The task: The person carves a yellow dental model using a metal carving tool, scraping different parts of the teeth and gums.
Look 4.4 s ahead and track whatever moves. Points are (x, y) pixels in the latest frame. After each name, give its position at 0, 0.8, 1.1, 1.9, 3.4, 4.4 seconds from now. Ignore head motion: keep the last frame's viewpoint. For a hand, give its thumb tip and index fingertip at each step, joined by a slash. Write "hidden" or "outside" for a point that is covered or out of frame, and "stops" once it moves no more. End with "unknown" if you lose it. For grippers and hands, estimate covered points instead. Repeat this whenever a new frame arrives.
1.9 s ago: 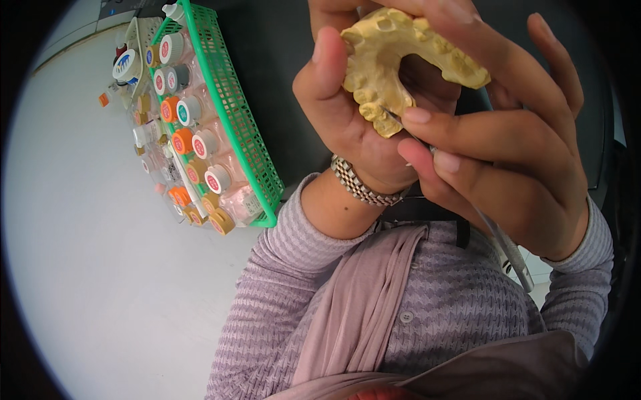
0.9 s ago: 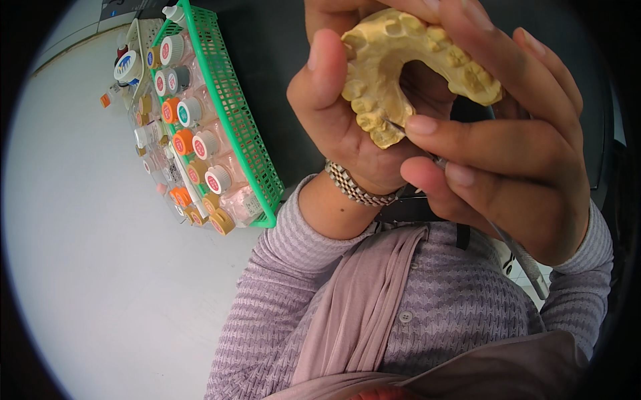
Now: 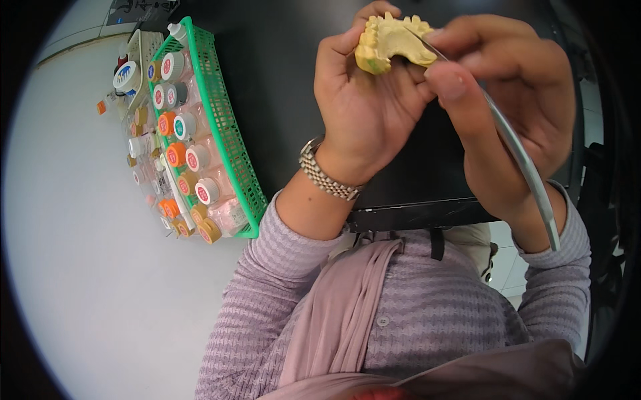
yellow dental model: (395, 42) (437, 101) (441, 100) (430, 85) (432, 92) (433, 95)
metal carving tool: (505, 132) (556, 50) (530, 43) (507, 24) (526, 72) (526, 72)
left hand: (324, 16)/(407, 11) (379, 10)/(475, 102) (386, 14)/(489, 88) (374, 22)/(475, 84) (391, 19)/(473, 66) (392, 22)/(467, 79)
right hand: (455, 61)/(484, 44) (505, 31)/(508, 6) (499, 47)/(497, 29) (464, 9)/(452, 20) (456, 71)/(474, 59) (455, 71)/(476, 59)

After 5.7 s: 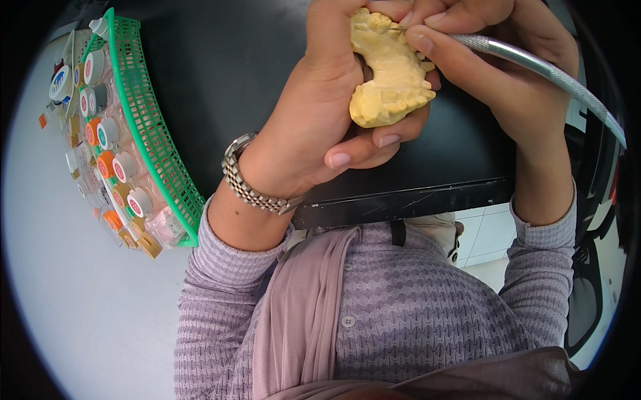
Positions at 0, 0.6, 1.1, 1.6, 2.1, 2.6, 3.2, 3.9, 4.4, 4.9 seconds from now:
yellow dental model: (393, 70) (392, 71) (392, 72) (395, 73) (403, 103) (408, 120) (397, 70) (373, 26) (392, 39) (388, 44)
metal carving tool: (523, 58) (522, 58) (526, 60) (523, 67) (540, 49) (553, 97) (530, 3) outside (512, 4) hidden
left hand: outside/(443, 46) outside/(443, 39) outside/(445, 41) outside/(448, 40) outside/(438, 53) outside/(459, 89) outside/(445, 70) outside/(416, 27) outside/(429, 51) outside/(430, 58)
right hand: (423, 44)/(453, 37) (428, 43)/(464, 33) (424, 43)/(462, 37) (423, 50)/(457, 47) (454, 42)/(479, 21) (450, 98)/(492, 74) unknown

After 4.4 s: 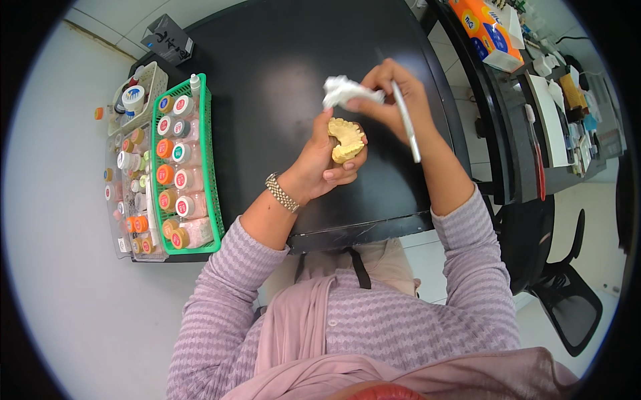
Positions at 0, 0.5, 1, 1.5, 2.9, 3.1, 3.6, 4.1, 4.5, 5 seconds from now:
yellow dental model: (348, 138) (344, 139) (339, 137) (331, 121) (341, 131) (341, 132) stops
metal carving tool: (402, 106) (423, 85) (392, 104) (385, 87) (389, 86) (388, 85) (389, 88) stops
crumpled white tissue: (349, 92) (350, 77) stops
left hand: (327, 104)/(364, 142) (323, 99)/(360, 143) (318, 101)/(356, 137) (304, 100)/(347, 119) (314, 100)/(356, 121) (314, 100)/(356, 121) (315, 99)/(357, 127) (318, 105)/(366, 140) stops
right hand: (350, 104)/(368, 96) (417, 51)/(391, 58) (364, 104)/(361, 92) (367, 90)/(358, 83) (347, 111)/(358, 91) (347, 112)/(358, 93) (347, 112)/(359, 93) (349, 118)/(354, 105) (352, 115)/(359, 98) (354, 114)/(363, 98)

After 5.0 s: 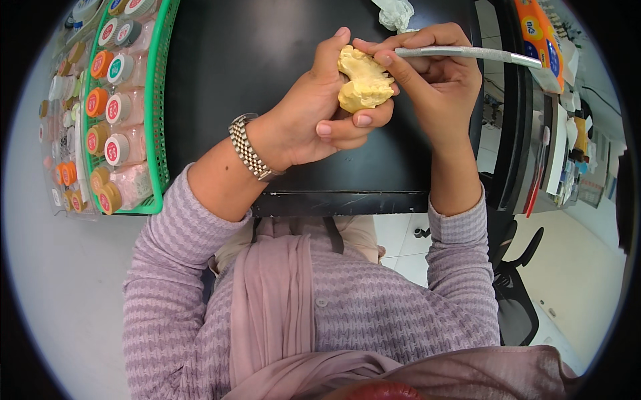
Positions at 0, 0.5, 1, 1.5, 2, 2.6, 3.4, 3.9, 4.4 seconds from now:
yellow dental model: (366, 79) (363, 80) (362, 78) (366, 83) (367, 91) (371, 96) (365, 93) stops
metal carving tool: (456, 51) (461, 61) (461, 58) (464, 65) (464, 70) (463, 73) (457, 73) stops
left hand: (342, 24)/(399, 95) (340, 24)/(394, 92) (338, 23)/(398, 93) (342, 25)/(403, 93) (333, 22)/(403, 93) (334, 32)/(403, 94) (323, 31)/(379, 68) (327, 32)/(398, 92) (329, 20)/(403, 62)
right hand: (388, 56)/(410, 43) (382, 60)/(404, 46) (385, 57)/(409, 44) (388, 60)/(415, 47) (388, 65)/(422, 50) (395, 67)/(426, 51) (386, 64)/(429, 50) (393, 69)/(421, 50) (382, 66)/(425, 55)

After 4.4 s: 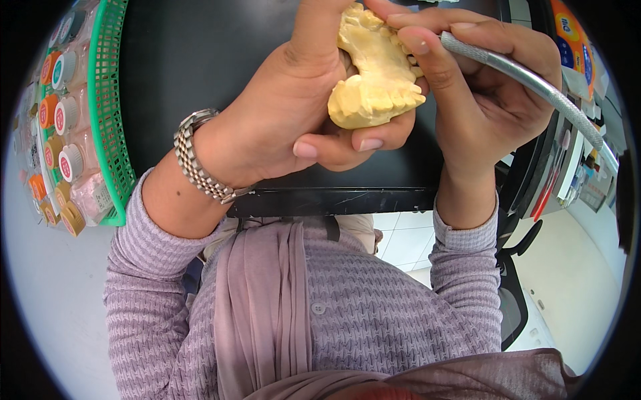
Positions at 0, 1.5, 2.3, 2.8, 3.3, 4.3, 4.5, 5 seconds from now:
yellow dental model: (378, 68) (377, 69) (421, 165) (421, 200) (441, 86) (313, 116) (283, 222) outside
metal carving tool: (521, 74) (523, 63) (526, 29) (496, 40) outside (390, 255) (310, 283) (398, 131)
crumpled white tissue: outside outside outside outside outside (381, 304) (281, 322) (374, 120)
left hand: outside/(435, 32) outside/(430, 37) outside/(434, 169) (449, 65)/(430, 186) (427, 11)/(462, 57) (215, 86)/(335, 72) (154, 218)/(277, 196) outside
right hand: (411, 33)/(477, 30) (419, 35)/(469, 22) outside outside outside (373, 227)/(382, 247) (285, 264)/(296, 289) (391, 109)/(414, 109)

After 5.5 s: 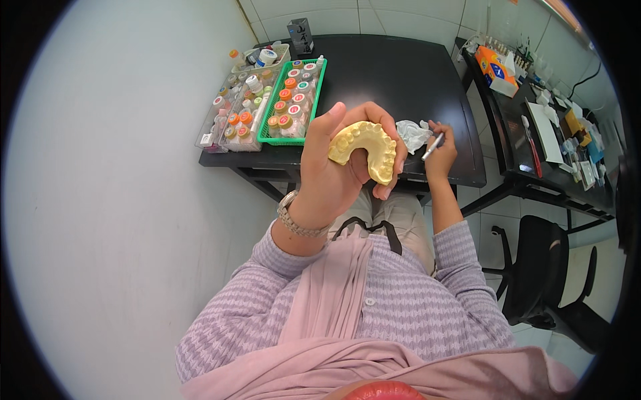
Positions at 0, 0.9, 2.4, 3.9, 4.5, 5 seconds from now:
yellow dental model: (367, 144) (372, 117) (390, 86) (405, 101) stops
metal carving tool: (435, 145) (443, 148) (429, 90) hidden hidden hidden
left hand: (326, 98)/(390, 136) (350, 89)/(384, 107) (377, 74)/(397, 82) (400, 77)/(417, 94) stops
right hand: (432, 137)/(436, 131) (437, 136)/(442, 133) (410, 81)/(412, 77) (410, 87)/(416, 81) stops

